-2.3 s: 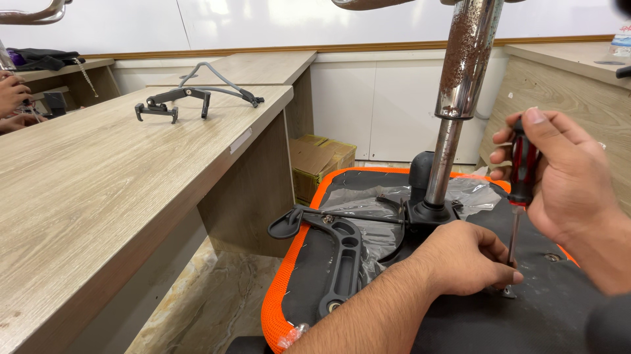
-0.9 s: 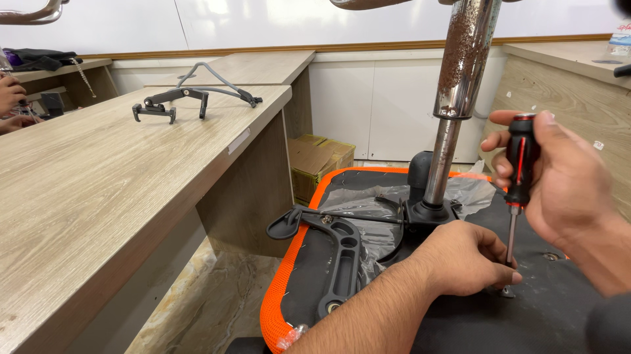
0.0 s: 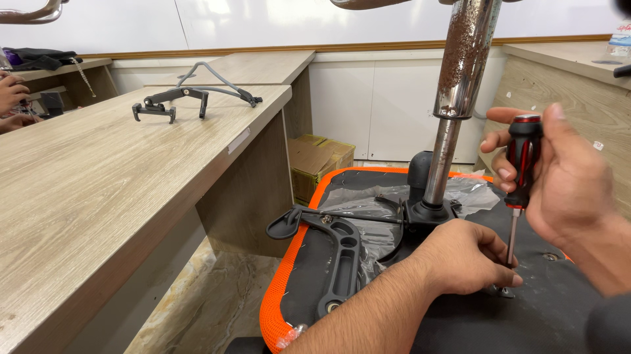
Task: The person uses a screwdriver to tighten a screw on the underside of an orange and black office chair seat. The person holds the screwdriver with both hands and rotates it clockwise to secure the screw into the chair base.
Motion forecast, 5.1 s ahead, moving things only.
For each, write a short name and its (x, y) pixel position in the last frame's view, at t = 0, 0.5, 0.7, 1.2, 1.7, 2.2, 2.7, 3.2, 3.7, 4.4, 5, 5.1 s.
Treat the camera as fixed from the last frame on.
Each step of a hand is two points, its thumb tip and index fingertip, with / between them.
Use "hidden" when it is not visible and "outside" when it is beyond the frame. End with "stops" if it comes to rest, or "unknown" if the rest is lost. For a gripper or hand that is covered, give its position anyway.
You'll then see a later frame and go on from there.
right hand: (552, 106)/(492, 114) (550, 107)/(494, 115) (524, 125)/(508, 129) (526, 121)/(513, 128) (523, 126)/(509, 128) (519, 122)/(510, 122) (508, 122)/(508, 120) (535, 111)/(507, 119) (555, 108)/(505, 114) (526, 116)/(513, 124) (542, 122)/(510, 129) (526, 127)/(520, 125)

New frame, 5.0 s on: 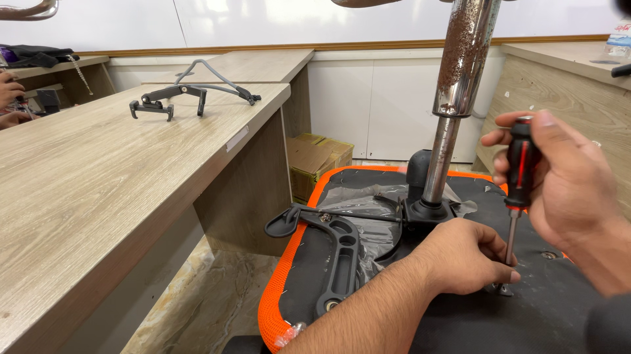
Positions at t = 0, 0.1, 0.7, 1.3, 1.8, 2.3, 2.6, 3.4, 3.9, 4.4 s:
right hand: (542, 119)/(509, 126) (526, 124)/(519, 122) (561, 111)/(513, 115) (522, 125)/(523, 118) (554, 115)/(508, 123) (541, 118)/(511, 123) (553, 110)/(510, 110) (547, 115)/(500, 121) (532, 122)/(506, 125) (521, 129)/(507, 135)

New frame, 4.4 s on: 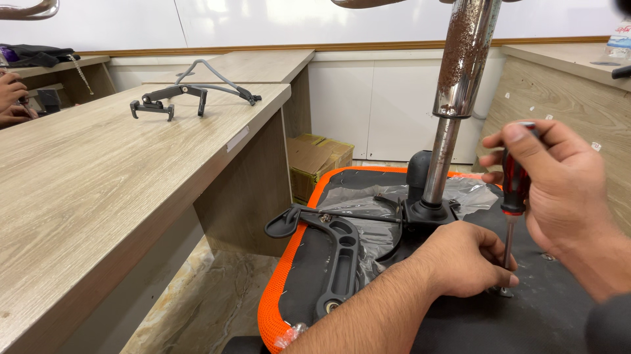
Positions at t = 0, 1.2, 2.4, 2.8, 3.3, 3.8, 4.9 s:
right hand: (521, 131)/(507, 136) (522, 126)/(494, 137) (533, 126)/(505, 134) (532, 125)/(515, 131) (518, 125)/(511, 126) (543, 121)/(499, 128) (563, 113)/(505, 133)

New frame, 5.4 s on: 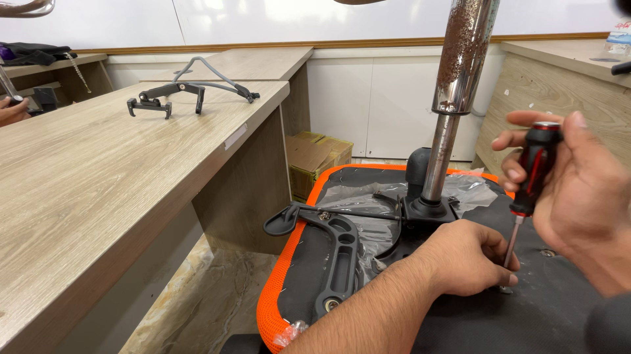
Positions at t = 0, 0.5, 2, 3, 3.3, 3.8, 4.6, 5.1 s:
red and black screwdriver: (525, 196) (522, 196) (521, 196) (512, 197) (521, 198) (529, 199) (518, 197) (522, 196)
left hand: (515, 286)/(512, 272) (515, 288)/(508, 271) (517, 287)/(505, 270) (516, 286)/(504, 269) (515, 285)/(501, 265) (515, 291)/(504, 270) (508, 293)/(501, 266) (513, 295)/(505, 264)
right hand: (573, 114)/(517, 121) (547, 121)/(506, 122) (525, 140)/(522, 135) (524, 171)/(508, 172) (525, 171)/(522, 171) (553, 171)/(536, 163) (528, 176)/(512, 175) (540, 167)/(521, 170)

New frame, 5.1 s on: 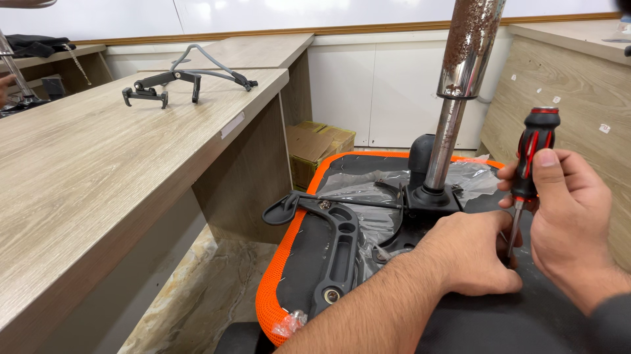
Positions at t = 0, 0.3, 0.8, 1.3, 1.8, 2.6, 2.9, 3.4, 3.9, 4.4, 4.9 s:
red and black screwdriver: (525, 184) (522, 185) (529, 185) (541, 188) (530, 186) (526, 185) (521, 185) (524, 188) stops
left hand: (514, 284)/(506, 253) (509, 286)/(514, 257) (515, 290)/(509, 259) (511, 280)/(511, 255) (512, 280)/(500, 258) (512, 275)/(505, 253) (512, 269)/(504, 247) stops
right hand: (544, 153)/(524, 157) (526, 159)/(536, 155) (534, 160)/(539, 157) (534, 157)/(537, 160) (530, 163)/(533, 161) (523, 162)/(521, 161) (540, 166)/(514, 160) (533, 163)/(518, 162) (528, 160)/(517, 164) (522, 167)/(527, 166) (524, 162)/(517, 166)

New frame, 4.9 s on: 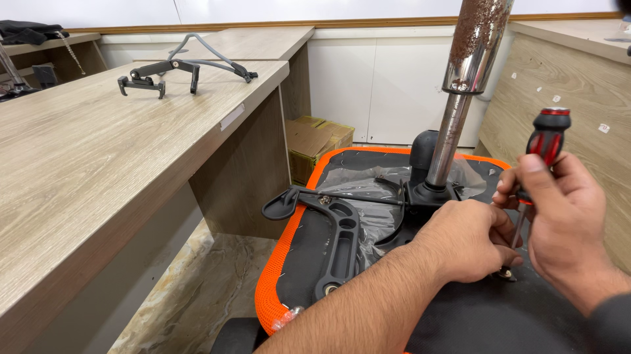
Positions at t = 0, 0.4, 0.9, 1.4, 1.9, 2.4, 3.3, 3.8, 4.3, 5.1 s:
left hand: (515, 266)/(506, 248) (517, 266)/(508, 248) (513, 268)/(503, 250) (515, 280)/(508, 252) (521, 261)/(511, 252) (519, 253)/(507, 245) (525, 253)/(515, 243) (526, 223)/(501, 215) (522, 222)/(502, 183) (511, 212)/(537, 148)
right hand: (528, 158)/(521, 162) (519, 163)/(520, 161) (537, 160)/(517, 160) (546, 157)/(515, 157) (542, 155)/(515, 155) (516, 162)/(522, 157) (527, 105)/(517, 115) (572, 91)/(508, 109) (571, 112)/(519, 114) (557, 160)/(524, 160)

